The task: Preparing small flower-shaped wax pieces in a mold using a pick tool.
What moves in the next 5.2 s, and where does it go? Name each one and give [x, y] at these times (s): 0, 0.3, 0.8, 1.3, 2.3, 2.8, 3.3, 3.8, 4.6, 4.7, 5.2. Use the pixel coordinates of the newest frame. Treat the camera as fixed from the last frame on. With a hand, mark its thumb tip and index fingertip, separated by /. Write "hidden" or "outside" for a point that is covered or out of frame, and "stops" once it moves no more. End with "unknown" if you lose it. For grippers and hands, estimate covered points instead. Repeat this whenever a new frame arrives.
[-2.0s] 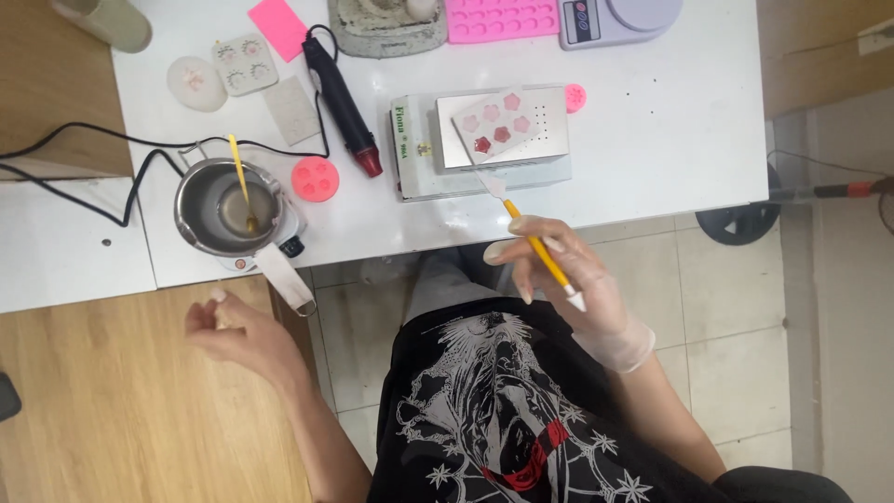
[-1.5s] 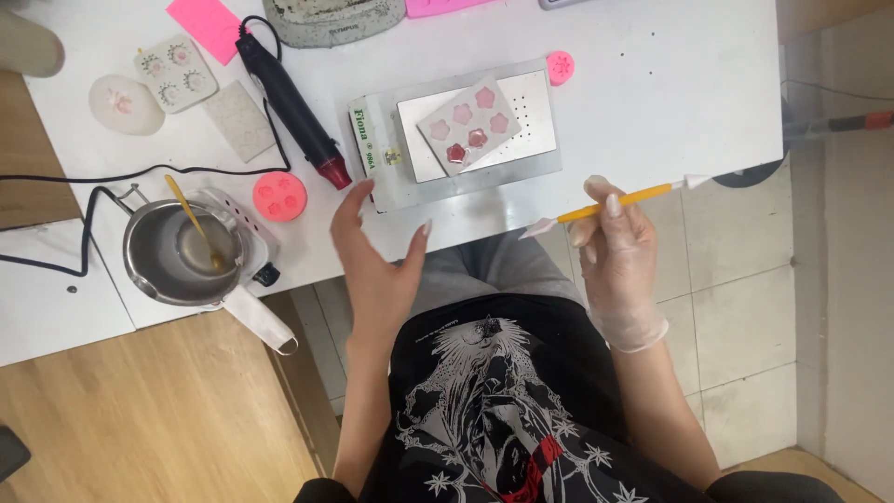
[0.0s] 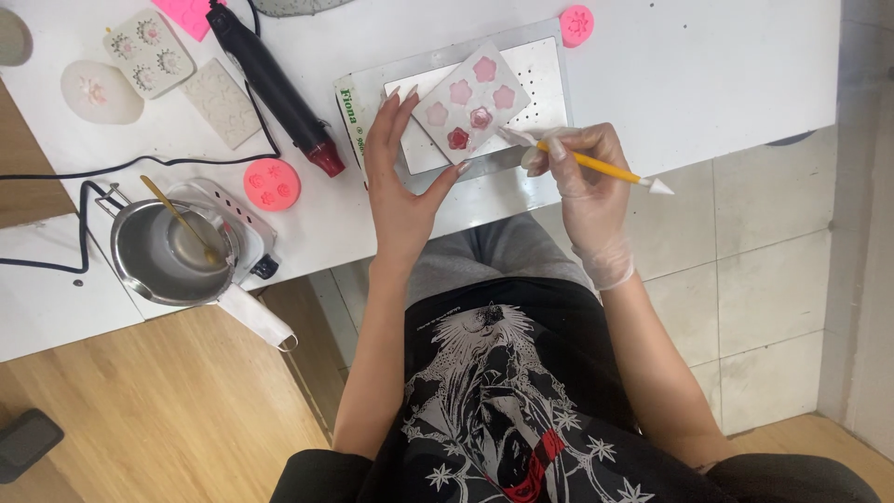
yellow pick tool with white tips: [590, 162] [572, 145] [567, 131] [566, 135] [562, 138] [561, 139] [565, 135] [571, 126] [277, 220] [263, 215] [253, 242]
white six-flower silicone mold: [471, 102] [468, 96] [465, 93] [466, 95] [465, 93] [465, 93] [465, 91] [450, 81] stops
left hand: [460, 170]/[397, 95] [466, 164]/[405, 100] [472, 157]/[397, 103] [473, 157]/[405, 105] [472, 156]/[403, 104] [470, 157]/[404, 108] [472, 156]/[403, 107] [469, 155]/[394, 101] [237, 314]/[220, 314] [235, 291]/[254, 275] [241, 279]/[270, 261]
right hand: [553, 143]/[560, 147] [541, 132]/[545, 134] [536, 118]/[543, 125] [530, 123]/[537, 128] [523, 124]/[534, 131] [522, 125]/[530, 130] [528, 123]/[533, 128] [557, 104]/[546, 117] [260, 214]/[246, 213] [238, 212]/[226, 217] [232, 251]/[219, 239]

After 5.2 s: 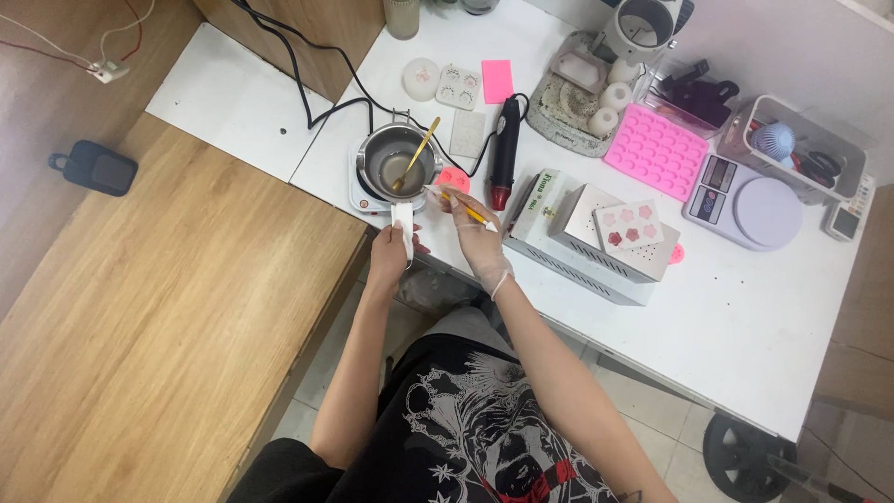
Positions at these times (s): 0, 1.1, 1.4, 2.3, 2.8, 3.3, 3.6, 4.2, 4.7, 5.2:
yellow pick tool with white tips: [464, 208] [591, 263] [609, 275] [733, 350] [726, 321] [729, 316] [725, 316] stops
left hand: [396, 221]/[419, 230] [387, 209]/[403, 216] [380, 212]/[388, 218] [593, 281]/[572, 239] [644, 289]/[638, 210] [630, 281]/[629, 216] stops
right hand: [454, 201]/[444, 189] [585, 255]/[573, 244] [592, 267]/[592, 252] [717, 326]/[713, 322] [712, 300]/[707, 296] [714, 294]/[703, 292] [708, 292]/[700, 291] stops

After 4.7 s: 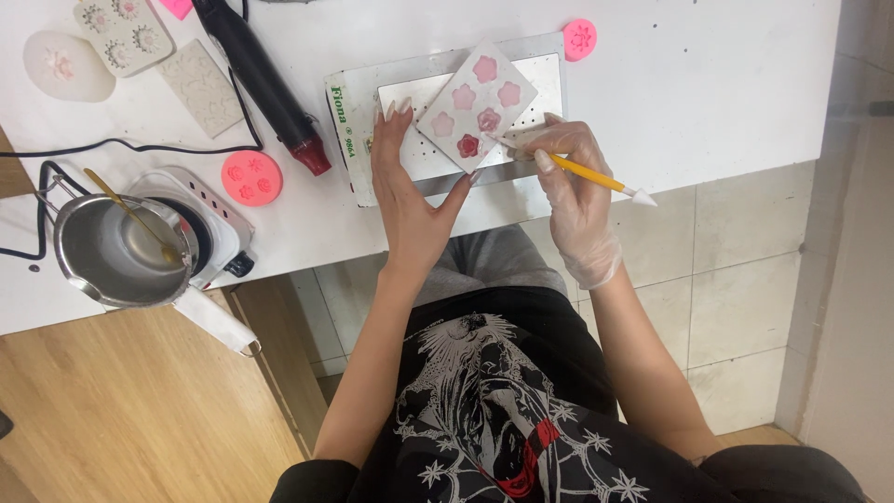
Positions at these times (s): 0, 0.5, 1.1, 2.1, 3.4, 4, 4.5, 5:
yellow pick tool with white tips: [574, 166] [573, 167] [569, 169] [565, 169] [564, 170] [559, 178] [551, 192] [539, 203]
right hand: [539, 152]/[531, 152] [538, 151]/[529, 153] [535, 153]/[528, 158] [529, 152]/[525, 153] [529, 154]/[522, 156] [528, 159]/[523, 155] [520, 166]/[517, 164] [508, 179]/[508, 175]

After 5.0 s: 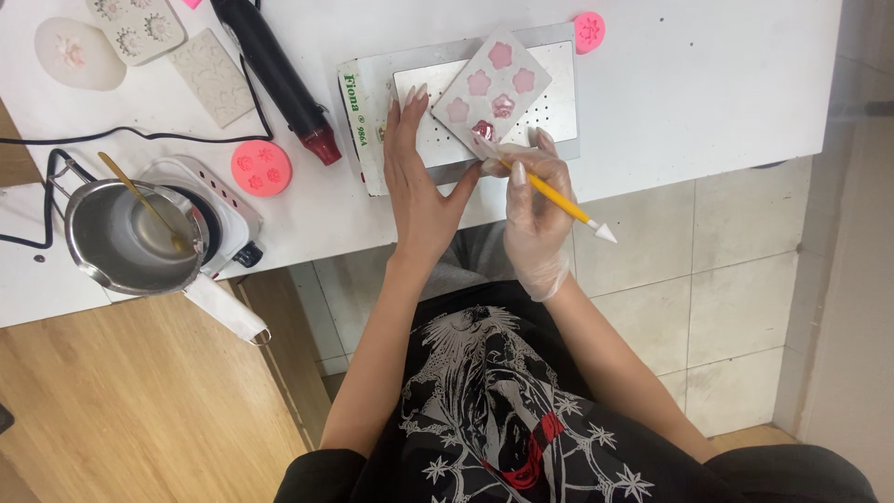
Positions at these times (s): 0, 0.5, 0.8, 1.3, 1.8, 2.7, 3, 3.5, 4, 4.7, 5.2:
yellow pick tool with white tips: [546, 190] [552, 178] [410, 177] [228, 228] [227, 256] [346, 256] [403, 283] [604, 177] [641, 118] [636, 78] [623, 71]
white six-flower silicone mold: [490, 92] [490, 92] [490, 92] [490, 92] [490, 92] [490, 92] [490, 92] [490, 92] [490, 92] [490, 92] [486, 58]
left hand: [479, 167]/[415, 104] [456, 186]/[373, 138] [255, 292]/[186, 304] [233, 284]/[256, 261] [236, 274]/[263, 259] [212, 274]/[244, 259] [207, 272]/[236, 253] [191, 308]/[148, 291] [459, 147]/[385, 69] [488, 158]/[399, 66] [484, 168]/[400, 76]
right hand: [516, 166]/[516, 163] [545, 162]/[514, 150] [376, 172]/[364, 169] [203, 242]/[203, 231] [211, 269]/[203, 260] [313, 267]/[299, 257] [364, 292]/[350, 280] [579, 154]/[571, 151] [631, 94]/[616, 76] [633, 54]/[611, 36] [614, 46]/[593, 27]

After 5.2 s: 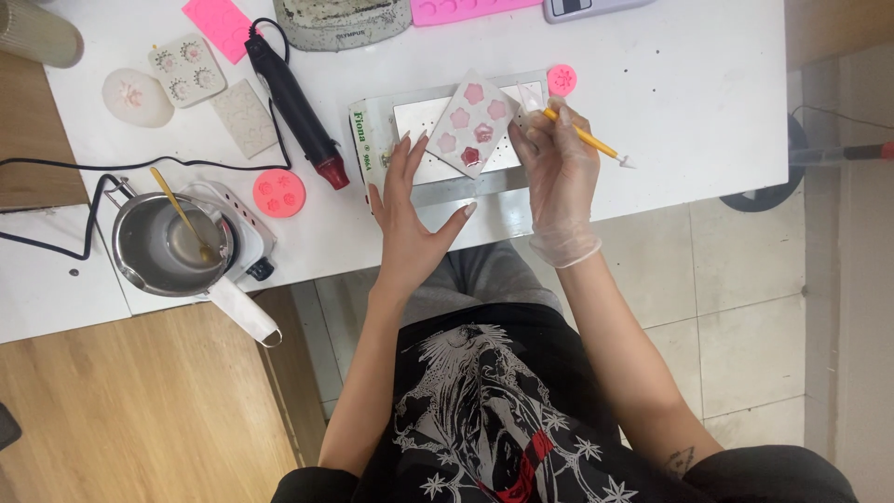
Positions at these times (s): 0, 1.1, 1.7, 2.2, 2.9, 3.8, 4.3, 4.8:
yellow pick tool with white tips: [578, 133] [528, 76] [487, 56] [521, 71] [533, 101] [546, 107] [542, 106] [539, 105]
white six-flower silicone mold: [471, 124] [446, 132] [433, 141] [428, 142] [433, 138] stops
left hand: [471, 210]/[402, 138] [500, 251]/[427, 188] [523, 260]/[440, 196] [495, 244]/[411, 197] [463, 186]/[372, 129] stops
right hand: [569, 115]/[552, 102] [509, 67]/[491, 66] [467, 55]/[448, 56] [492, 66]/[480, 72] [505, 103]/[502, 113] [514, 108]/[508, 116] stops

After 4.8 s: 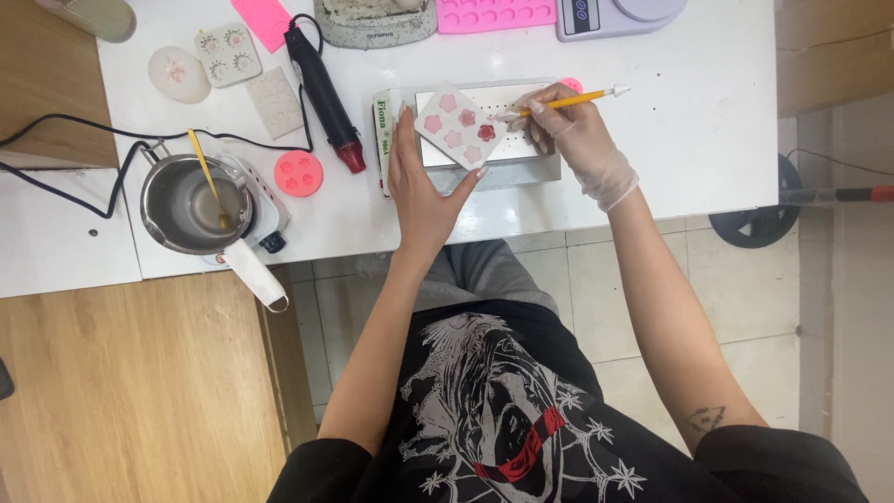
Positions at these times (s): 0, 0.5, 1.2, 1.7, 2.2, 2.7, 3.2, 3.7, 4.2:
yellow pick tool with white tips: [559, 103] [558, 103] [558, 103] [565, 97] [390, 135] [272, 237] [273, 275] [292, 217] [291, 226]
left hand: [481, 172]/[406, 110] [481, 173]/[404, 112] [481, 173]/[404, 112] [472, 183]/[386, 132] [236, 293]/[199, 299] [263, 274]/[293, 262] [260, 271]/[291, 256] stops
right hand: [534, 102]/[526, 113] [533, 104]/[523, 114] [537, 99]/[527, 114] [549, 89]/[534, 100] [363, 139]/[350, 134] [256, 239]/[242, 232] [259, 276]/[233, 262] [272, 221]/[262, 212] [268, 230]/[272, 236]

